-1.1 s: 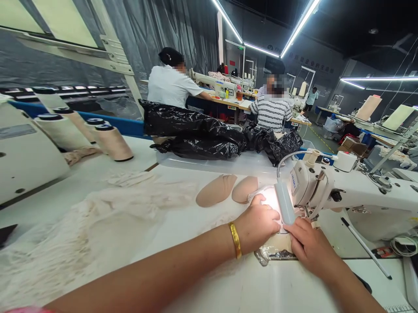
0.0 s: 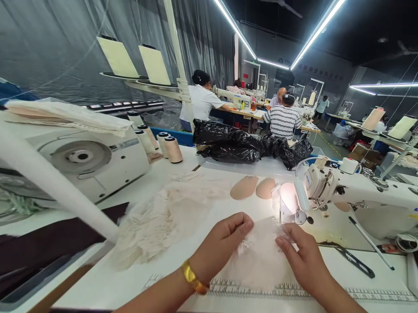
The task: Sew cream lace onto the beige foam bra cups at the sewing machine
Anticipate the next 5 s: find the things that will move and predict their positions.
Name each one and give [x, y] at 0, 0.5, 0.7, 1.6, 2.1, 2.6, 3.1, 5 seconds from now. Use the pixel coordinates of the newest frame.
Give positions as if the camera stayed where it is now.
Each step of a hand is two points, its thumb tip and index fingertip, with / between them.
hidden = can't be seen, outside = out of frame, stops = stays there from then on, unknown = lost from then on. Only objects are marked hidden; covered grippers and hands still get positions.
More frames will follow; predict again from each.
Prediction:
beige foam bra cup: [265, 188] [265, 188] [267, 185] [255, 276] [277, 215] [279, 214] [277, 211] [278, 204]
cream lace piece: [260, 254] [267, 234] [268, 230] [258, 274] [273, 207] [267, 202] [264, 202] [263, 195]
left hand: [256, 222]/[248, 238] [256, 200]/[255, 201] [274, 189]/[269, 187] [278, 266]/[292, 229] [269, 227]/[265, 229] [282, 224]/[279, 231] [285, 224]/[282, 231] [283, 211]/[286, 215]
right hand: [279, 238]/[275, 240] [285, 231]/[282, 239] [281, 224]/[282, 236] [281, 247]/[278, 255] [294, 226]/[285, 231] [305, 229]/[293, 228] [305, 233]/[294, 236] [301, 223]/[296, 220]

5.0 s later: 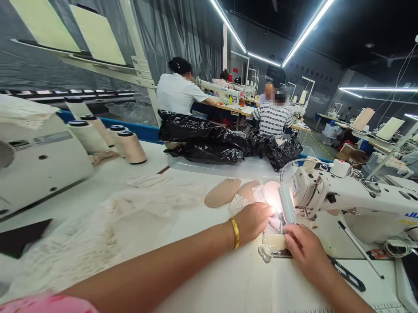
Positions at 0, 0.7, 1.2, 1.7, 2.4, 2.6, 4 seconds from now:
beige foam bra cup: [263, 213] [259, 264] [259, 269] [264, 267] [271, 280] hidden [274, 269]
cream lace piece: [244, 203] [250, 264] [247, 267] [251, 265] [260, 281] hidden [263, 269]
left hand: [268, 221]/[272, 226] [233, 237]/[240, 240] [245, 246]/[245, 235] [253, 242]/[257, 238] [266, 259]/[275, 247] unknown

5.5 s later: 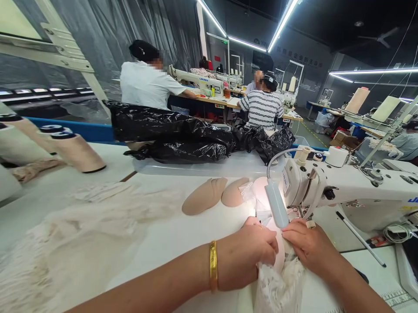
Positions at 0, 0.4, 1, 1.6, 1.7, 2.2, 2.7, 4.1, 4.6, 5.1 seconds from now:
beige foam bra cup: [277, 248] [274, 236] [272, 222] [269, 218] [269, 218] [269, 226] [271, 228] [274, 231] stops
cream lace piece: [280, 283] [276, 269] [276, 257] [277, 251] [277, 251] [273, 246] [288, 238] [281, 234] stops
left hand: [253, 266]/[264, 276] [257, 250]/[263, 259] [254, 242]/[261, 246] [258, 241]/[265, 245] [256, 240]/[262, 245] [265, 276]/[261, 245] [250, 276]/[262, 259] [262, 227]/[266, 235] [257, 228]/[266, 235] [255, 233]/[264, 240]

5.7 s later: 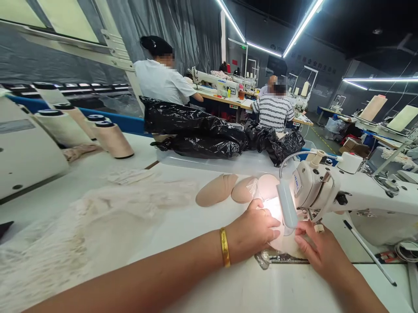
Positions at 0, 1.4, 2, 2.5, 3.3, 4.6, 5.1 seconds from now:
beige foam bra cup with lace attached: [267, 186] [266, 181] [244, 215] [250, 215] [250, 237] hidden hidden
beige foam bra cup: [283, 233] [274, 204] [272, 202] [270, 198] [268, 210] hidden hidden
cream lace piece: [285, 238] [271, 201] [269, 202] [265, 198] [268, 205] hidden hidden
left hand: [266, 237]/[265, 240] [254, 191]/[268, 189] [253, 242]/[258, 244] [272, 239]/[279, 241] [221, 267]/[227, 271] unknown
right hand: [299, 238]/[294, 234] [293, 233]/[287, 228] [294, 232]/[290, 234] [293, 232]/[288, 232] [276, 244]/[264, 233] unknown

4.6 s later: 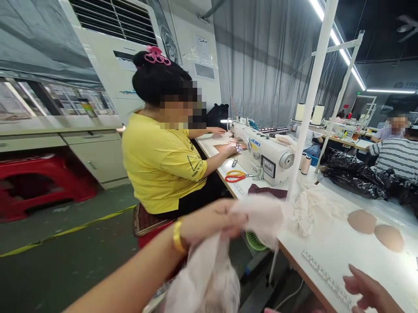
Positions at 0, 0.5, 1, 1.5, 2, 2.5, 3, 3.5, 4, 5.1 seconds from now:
cream lace piece: hidden hidden [314, 214] [348, 248] [374, 260] [385, 281] outside outside outside [403, 294]
beige foam bra cup: [389, 237] [389, 237] [389, 237] [389, 237] [389, 237] [389, 237] [389, 237] [389, 237] [389, 237] [402, 228]

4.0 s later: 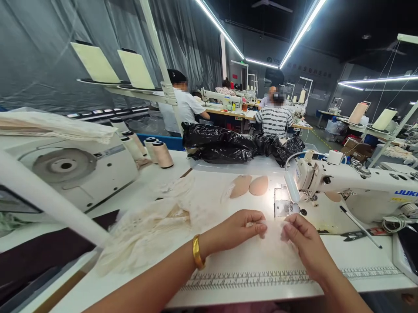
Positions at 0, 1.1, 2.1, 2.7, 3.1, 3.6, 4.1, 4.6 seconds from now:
cream lace piece: [273, 239] [258, 239] [260, 192] [275, 206] [276, 207] [280, 204] [280, 203] [277, 198]
beige foam bra cup: [259, 185] [258, 185] [267, 205] [277, 211] [278, 211] [278, 199] [278, 198] [276, 195]
left hand: [270, 225]/[265, 235] [254, 182]/[252, 184] [256, 213]/[253, 221] [274, 220]/[274, 228] [278, 221]/[275, 228] [286, 213]/[281, 217] [284, 213]/[286, 216] [284, 203]/[284, 207]
right hand: [285, 223]/[286, 233] [283, 210]/[279, 220] [286, 219]/[279, 227] [297, 222]/[286, 223] [299, 222]/[287, 224] [299, 220]/[289, 218] [301, 221]/[290, 220] [298, 217]/[291, 218]

